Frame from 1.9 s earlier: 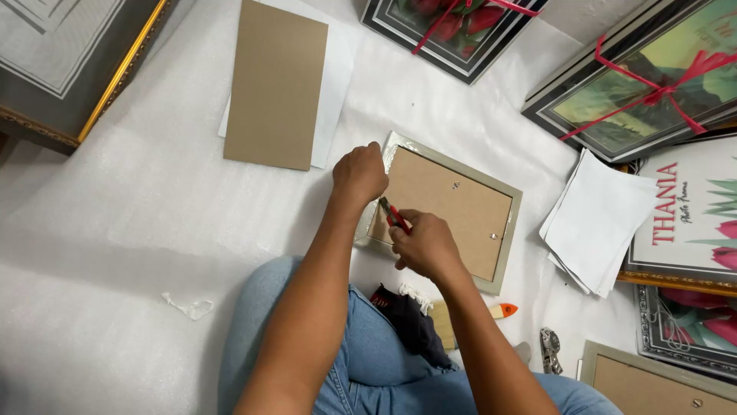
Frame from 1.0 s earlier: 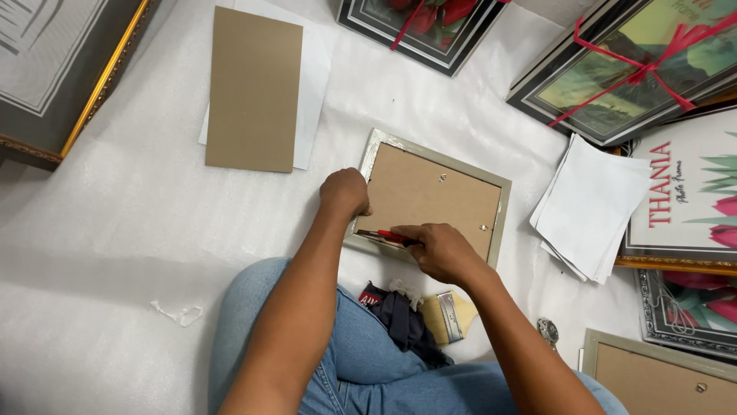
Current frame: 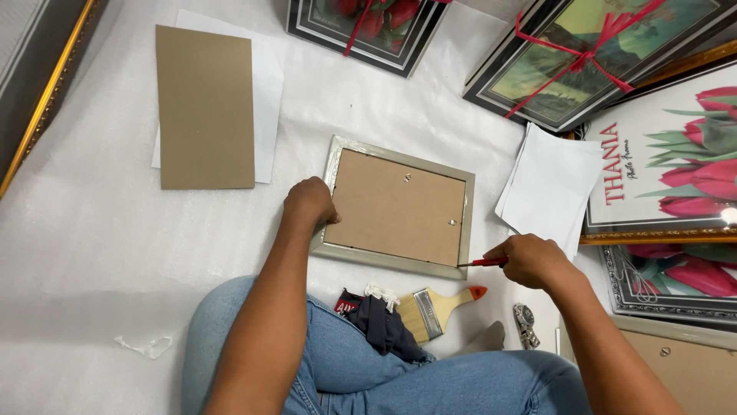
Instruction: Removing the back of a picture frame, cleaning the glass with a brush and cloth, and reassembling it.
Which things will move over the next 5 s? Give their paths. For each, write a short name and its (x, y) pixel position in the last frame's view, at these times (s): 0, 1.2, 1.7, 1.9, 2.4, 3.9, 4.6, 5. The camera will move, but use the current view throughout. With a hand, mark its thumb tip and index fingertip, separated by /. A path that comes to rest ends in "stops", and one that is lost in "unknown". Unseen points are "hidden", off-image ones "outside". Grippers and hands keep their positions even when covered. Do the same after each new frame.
red utility knife: (488, 262) (463, 175) (496, 174) (484, 194) (460, 203) (475, 211) (462, 216) (466, 216)
left hand: (336, 220)/(321, 204) (340, 207)/(316, 187) (343, 206)/(317, 186) (333, 200)/(315, 191) (332, 191)/(317, 189) (464, 362)/(437, 374) (322, 201)/(312, 186) (319, 203)/(312, 186)
right hand: (511, 271)/(488, 261) (483, 184)/(462, 172) (508, 193)/(498, 172) (493, 210)/(489, 201) (468, 213)/(462, 206) (466, 227)/(466, 226) (456, 228)/(458, 233) (459, 229)/(462, 231)

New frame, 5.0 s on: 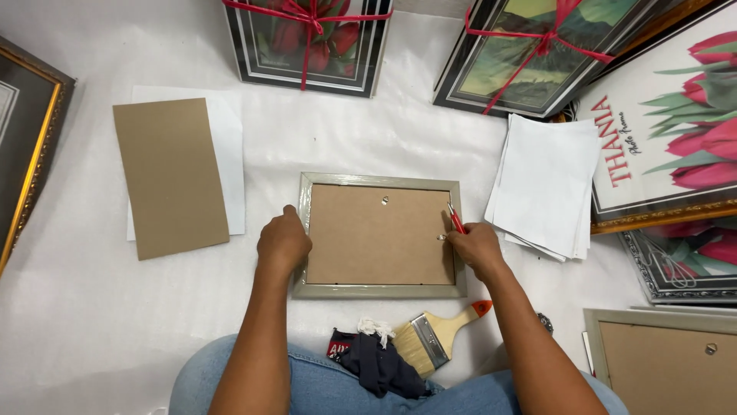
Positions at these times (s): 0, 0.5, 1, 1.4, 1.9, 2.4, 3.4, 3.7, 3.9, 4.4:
red utility knife: (457, 221) (472, 245) (465, 244) (459, 240) (477, 245) (476, 244) (449, 229) stops
left hand: (298, 240)/(291, 223) (305, 241)/(292, 221) (415, 289)/(419, 274) (419, 283)/(420, 278) (424, 299)/(426, 255) (415, 304)/(421, 249) (308, 228)/(294, 219) stops
right hand: (451, 238)/(456, 237) (470, 248)/(481, 254) (465, 243)/(476, 252) (458, 238)/(468, 247) (451, 238)/(467, 250) (447, 235)/(466, 254) (447, 243)/(451, 247) stops

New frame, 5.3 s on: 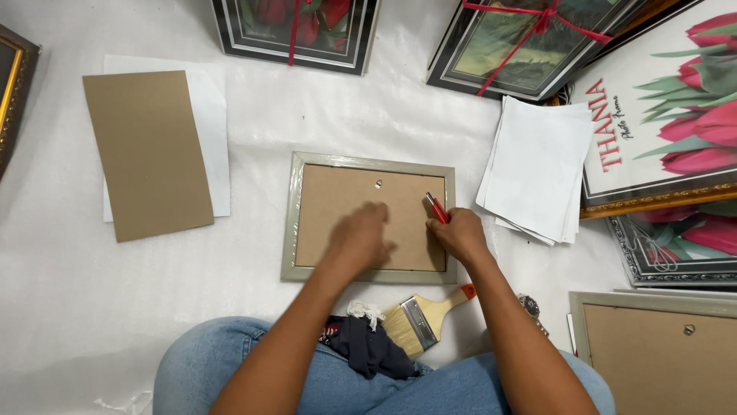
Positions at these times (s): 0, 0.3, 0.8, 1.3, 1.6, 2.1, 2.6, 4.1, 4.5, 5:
red utility knife: (439, 211) (443, 207) (443, 206) (445, 207) (445, 207) (446, 207) (462, 212) (461, 199) (493, 192) (476, 196)
brown backing board with metal hangers: (371, 218) (371, 218) (371, 218) (372, 218) (373, 216) (370, 217) (366, 221) (375, 214) (389, 195) (157, 116)
left hand: (386, 250)/(376, 222) (406, 273)/(412, 264) (411, 268)/(413, 271) (414, 268)/(414, 272) (413, 267)/(413, 270) (414, 271)/(416, 275) (336, 213)/(322, 193) (283, 208)/(279, 204) (310, 172)/(296, 185) (95, 180)/(103, 184)
right hand: (437, 225)/(442, 229) (436, 221)/(441, 227) (441, 222)/(443, 225) (437, 221)/(443, 222) (441, 220)/(443, 224) (441, 219)/(443, 224) (451, 218)/(450, 225) (447, 217)/(448, 211) (469, 193)/(474, 195) (467, 184)/(473, 171)

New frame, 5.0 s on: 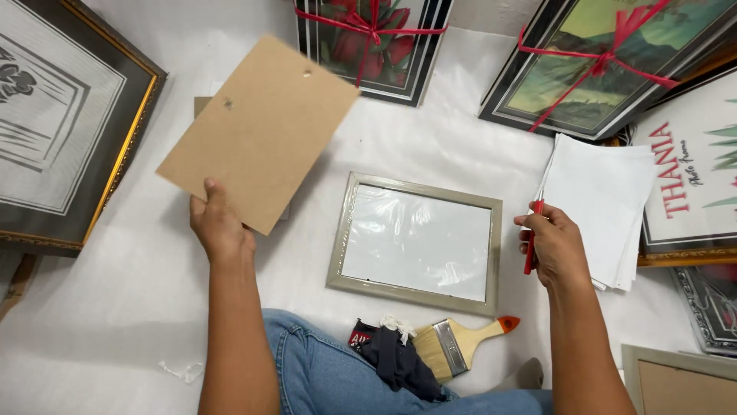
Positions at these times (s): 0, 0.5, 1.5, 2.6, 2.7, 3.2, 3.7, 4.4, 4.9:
red utility knife: (533, 234) (524, 237) (518, 265) stops
brown backing board with metal hangers: (259, 135) (282, 161) (276, 167) stops
clear plastic film: (417, 242) (417, 242) (419, 238) (444, 161) (442, 154) stops
white paper insert sheet: (417, 243) (417, 243) (417, 243) (417, 243) (417, 243) (420, 241) (415, 237) (431, 235) (596, 211)
left hand: (210, 178)/(213, 182) (295, 195)/(242, 183) (386, 257)/(379, 261) (422, 129)/(403, 118) (431, 135)/(400, 102) (384, 268)/(354, 232) (387, 264)/(361, 231) (374, 206)/(352, 205) (374, 214)/(357, 200)
right hand: (524, 221)/(532, 209) (519, 257)/(530, 239) (449, 278)/(457, 286) (449, 271)/(451, 270) (452, 270)/(454, 264) (443, 269)/(484, 234) (435, 268)/(465, 233) (490, 248)/(485, 233) (604, 237)/(614, 253)

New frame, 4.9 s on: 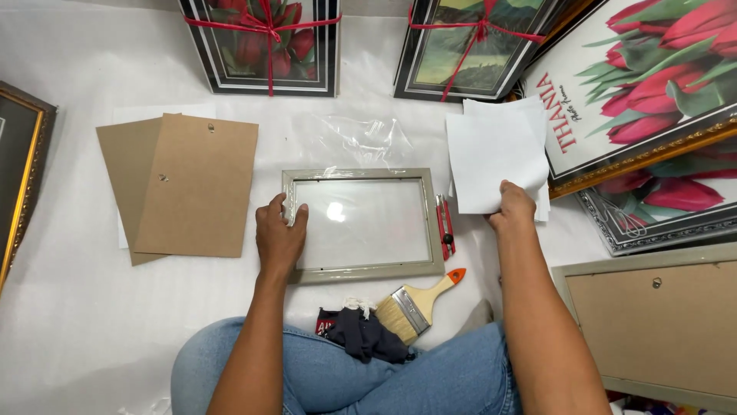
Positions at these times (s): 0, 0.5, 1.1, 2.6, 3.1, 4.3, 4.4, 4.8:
wooden paintbrush with orange tip: (413, 308) (410, 309) (408, 313) (402, 239) (319, 232) (426, 185) (415, 179) (419, 228)
left hand: (303, 208)/(283, 198) (300, 220)/(296, 212) (357, 247)/(353, 234) (279, 193)/(262, 193) (290, 196)/(272, 195) (292, 198)/(272, 196) (290, 196)/(271, 196) (287, 194)/(266, 194)
right hand: (505, 180)/(517, 191) (437, 298)/(426, 281) (453, 292)/(436, 281) (423, 227)/(425, 224) (340, 226)/(340, 222) (449, 176)/(449, 178) (435, 179)/(435, 180) (419, 235)/(426, 235)

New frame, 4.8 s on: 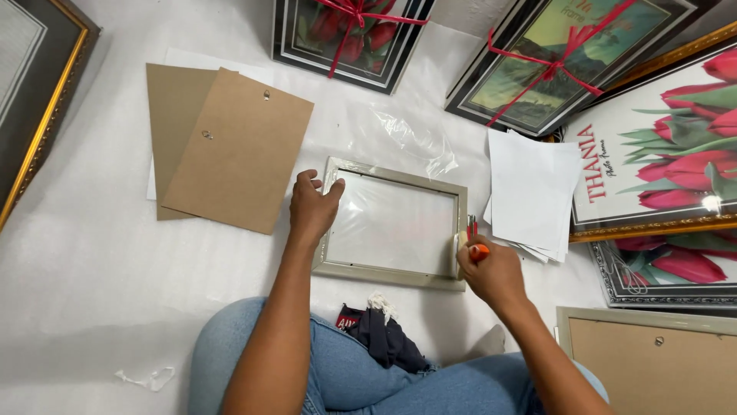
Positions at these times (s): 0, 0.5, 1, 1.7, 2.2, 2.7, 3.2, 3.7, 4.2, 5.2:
wooden paintbrush with orange tip: (464, 247) (380, 226) (354, 229) (363, 242) (456, 249) (414, 236) (382, 199) (475, 219) (387, 241) (439, 207)
left hand: (339, 183)/(312, 177) (337, 180)/(308, 175) (336, 179)/(308, 176) (337, 184)/(308, 180) (338, 186)/(311, 181) (344, 187)/(316, 181) (345, 192)/(316, 184) (342, 188)/(311, 180) (341, 188)/(299, 177) (333, 173)/(297, 175)
right hand: (458, 253)/(461, 254) (382, 228)/(381, 230) (369, 224)/(366, 224) (386, 243)/(382, 233) (476, 246)/(472, 243) (434, 232)/(430, 229) (407, 194)/(403, 192) (487, 220)/(483, 217) (381, 249)/(383, 250) (461, 201)/(457, 202)

